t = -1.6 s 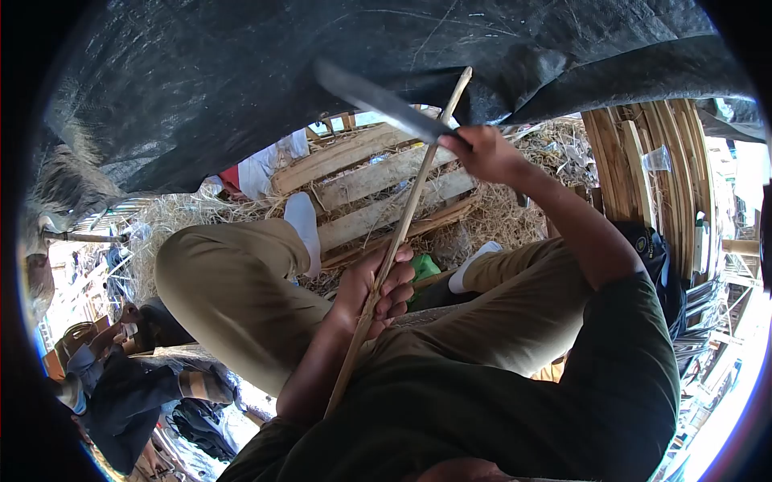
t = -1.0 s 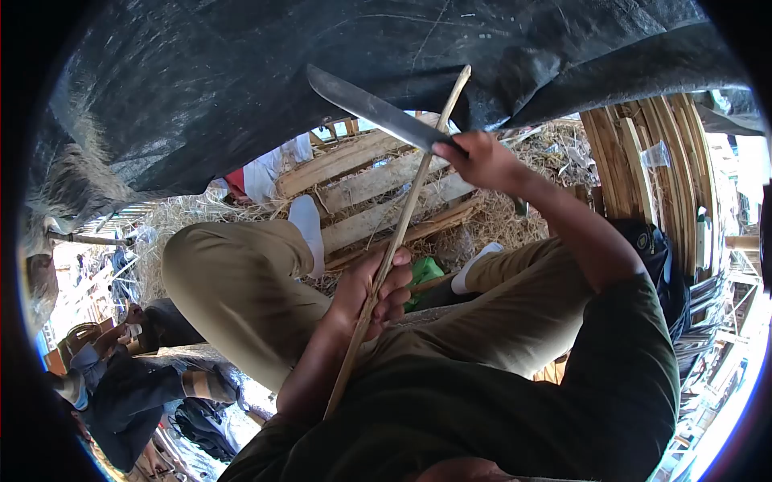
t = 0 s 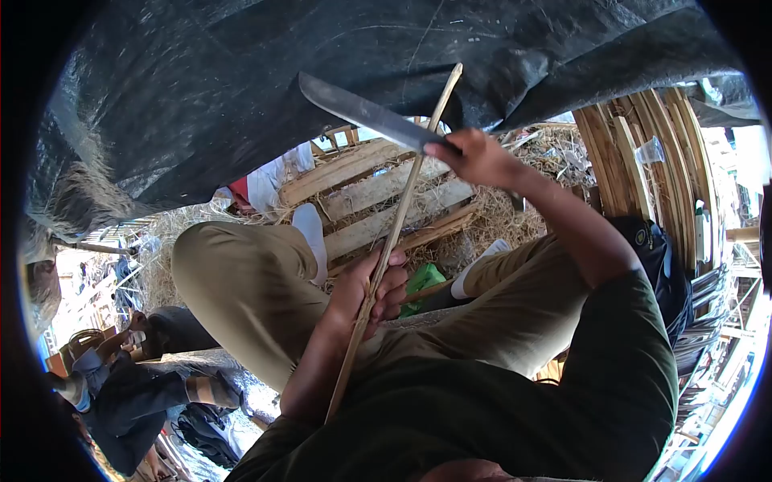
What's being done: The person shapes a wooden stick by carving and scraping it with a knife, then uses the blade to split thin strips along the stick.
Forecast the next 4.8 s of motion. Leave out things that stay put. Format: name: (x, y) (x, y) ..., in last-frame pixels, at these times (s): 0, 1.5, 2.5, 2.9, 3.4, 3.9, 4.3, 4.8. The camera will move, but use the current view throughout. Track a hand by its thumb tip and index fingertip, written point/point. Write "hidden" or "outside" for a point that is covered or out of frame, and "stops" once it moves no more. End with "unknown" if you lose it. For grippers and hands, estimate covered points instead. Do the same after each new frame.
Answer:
large machete-like knife: (403, 130) (421, 143) (397, 152) (384, 182) (426, 121) (401, 136) (417, 121) (402, 155)
right hand: (431, 147)/(445, 154) (440, 163)/(456, 170) (428, 156)/(447, 173) (421, 181)/(441, 191) (440, 146)/(455, 159) (427, 148)/(446, 163) (432, 138)/(448, 155) (428, 160)/(440, 169)

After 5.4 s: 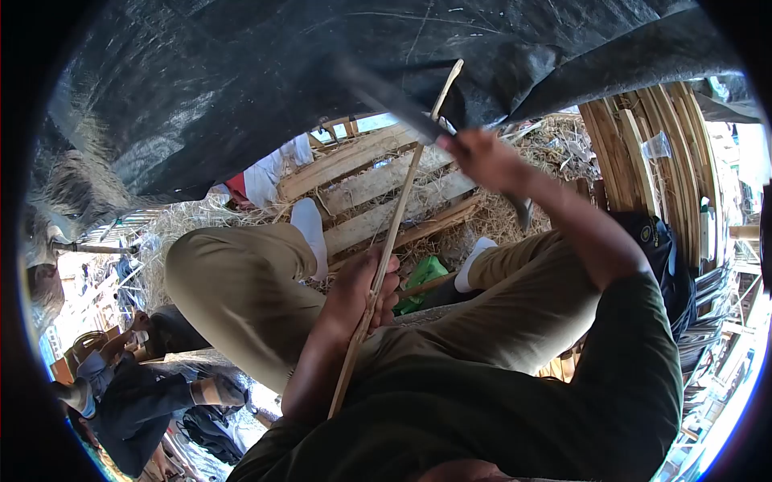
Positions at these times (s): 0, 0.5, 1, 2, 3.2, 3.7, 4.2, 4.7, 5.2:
large machete-like knife: (423, 124) (403, 125) (428, 120) (433, 115) (391, 170) (398, 201) (411, 196) (419, 228) (441, 208)
long thin wooden stick: (391, 241) (389, 236) (392, 240) (387, 241) (390, 241) (400, 244) (412, 240) stops
left hand: (379, 245)/(388, 273) (377, 247)/(388, 272) (381, 246)/(392, 271) (383, 250)/(386, 273) (383, 252)/(392, 270) (391, 254)/(401, 269) (407, 250)/(413, 267) (409, 239)/(418, 259) (401, 232)/(418, 256)
right hand: (437, 148)/(454, 159) (434, 141)/(449, 148) (436, 146)/(456, 162) (439, 147)/(448, 157) (426, 185)/(438, 193) (409, 231)/(438, 231) (425, 208)/(451, 246) (436, 224)/(464, 267) (455, 209)/(475, 256)

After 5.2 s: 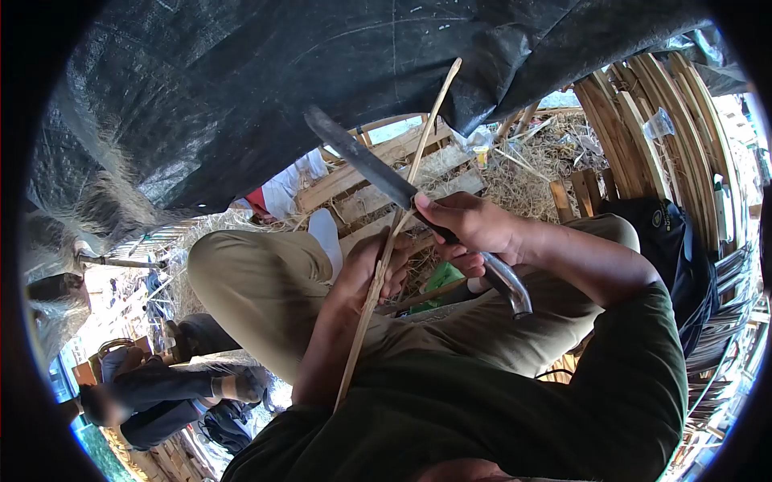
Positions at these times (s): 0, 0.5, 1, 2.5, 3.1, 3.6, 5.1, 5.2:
large machete-like knife: (408, 196) (433, 194) (426, 183) (391, 179) (379, 204) (379, 217) (375, 230) (373, 229)
left hand: (386, 226)/(402, 247) (392, 249)/(400, 272) (370, 263)/(389, 286) (376, 251)/(395, 241) (378, 248)/(385, 261) (375, 242)/(393, 260) stops
right hand: (419, 196)/(446, 240) (429, 199)/(456, 227) (434, 199)/(445, 206) (426, 195)/(422, 181) (422, 193)/(429, 186) (406, 250)/(419, 235) (394, 223)/(428, 267) (396, 225)/(429, 269)

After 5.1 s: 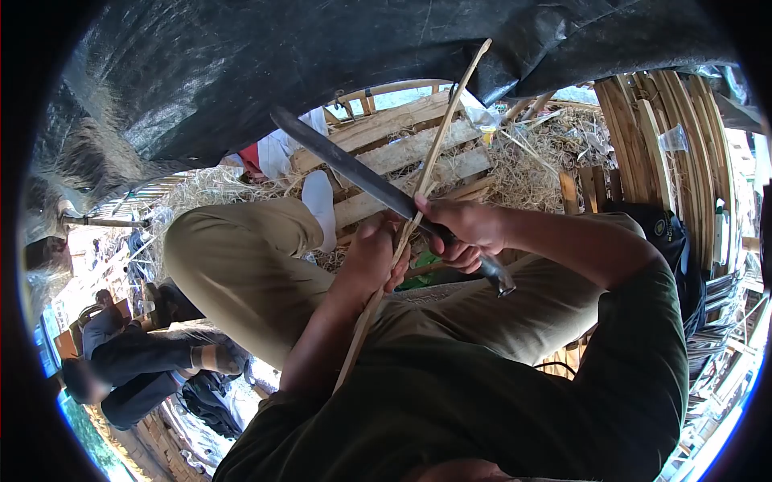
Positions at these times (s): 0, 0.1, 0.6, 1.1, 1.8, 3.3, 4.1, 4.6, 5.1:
large machete-like knife: (393, 198) (391, 196) (383, 200) (387, 197) (391, 207) (331, 230) (389, 203) (396, 180) (376, 209)
long thin wooden stick: (414, 214) (414, 214) (408, 218) (403, 225) (396, 240) (348, 276) (406, 249) (413, 210) (407, 221)
left hand: (390, 218)/(407, 229) (392, 216)/(409, 230) (393, 221)/(410, 239) (386, 215)/(398, 230) (390, 211)/(395, 196) (329, 250)/(345, 223) (390, 248)/(410, 264) (395, 224)/(423, 227) (381, 248)/(395, 261)
right hand: (416, 192)/(448, 244) (419, 194)/(448, 246) (417, 197)/(454, 243) (422, 199)/(441, 212) (466, 181)/(483, 176) (392, 283)/(400, 252) (415, 231)/(422, 265) (421, 212)/(417, 225) (410, 236)/(413, 247)

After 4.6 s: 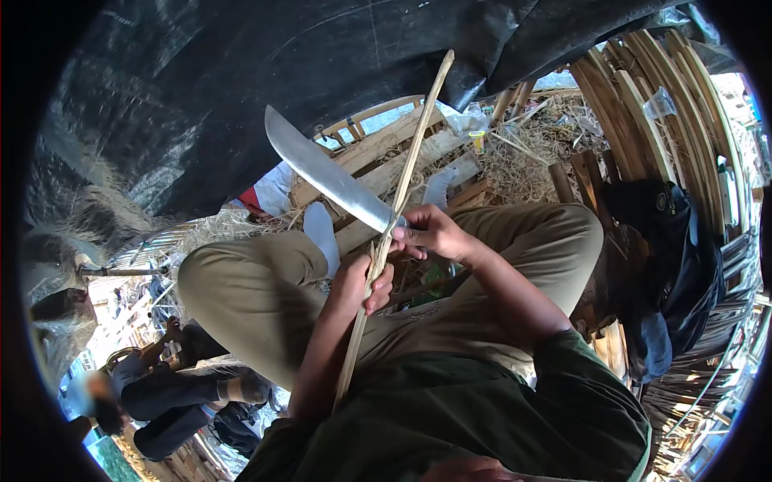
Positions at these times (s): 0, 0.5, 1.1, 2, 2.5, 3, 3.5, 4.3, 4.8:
large machete-like knife: (368, 207) (354, 237) (384, 233) (388, 223) (384, 241) (389, 222) (390, 192) (401, 187) (405, 190)
long thin wooden stick: (388, 233) (383, 244) (379, 286) (388, 271) (397, 271) (395, 257) (390, 242) (392, 227) (397, 230)
left hand: (373, 248)/(402, 247) (362, 273)/(376, 283) (380, 259)/(386, 273) (375, 282)/(377, 321) (390, 270)/(392, 304) (394, 231)/(402, 255) (392, 213)/(404, 228) (395, 196)/(409, 208) (398, 200)/(412, 212)
right hand: (394, 233)/(395, 246) (389, 257)/(396, 267) (400, 238)/(412, 263) (400, 241)/(416, 255) (395, 247)/(414, 267) (406, 212)/(422, 245) (402, 189)/(413, 221) (412, 187)/(420, 220) (417, 197)/(431, 226)

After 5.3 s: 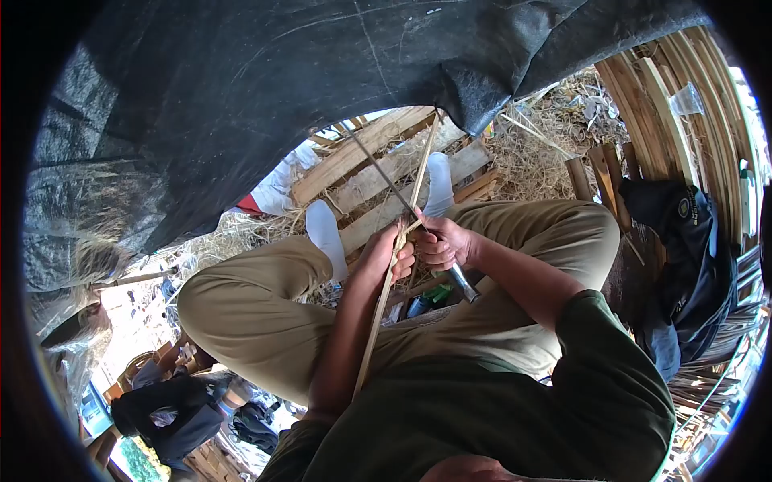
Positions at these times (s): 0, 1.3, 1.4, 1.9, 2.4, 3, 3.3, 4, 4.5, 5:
large machete-like knife: (409, 210) (400, 254) (396, 262) (390, 319) (371, 347) (367, 320) (361, 271) (333, 227) (331, 238) (341, 218)
long thin wooden stick: (397, 251) (391, 290) (388, 297) (374, 351) (365, 366) (360, 345) (350, 316) (347, 287) (358, 250) (358, 257)
left hand: (402, 216)/(404, 246) (397, 254)/(406, 274) (394, 265)/(404, 284) (378, 325)/(395, 341) (362, 343)/(381, 353) (359, 311)/(384, 319) (348, 273)/(380, 278) (335, 260)/(380, 265) (347, 259)/(389, 266) (332, 248)/(383, 257)
right hand: (420, 209)/(439, 240) (405, 240)/(406, 278) (401, 251)/(402, 287) (387, 308)/(386, 331) (371, 334)/(371, 358) (373, 325)/(379, 325) (371, 287)/(374, 284) (370, 233)/(393, 250) (375, 247)/(395, 259) (363, 231)/(402, 267)

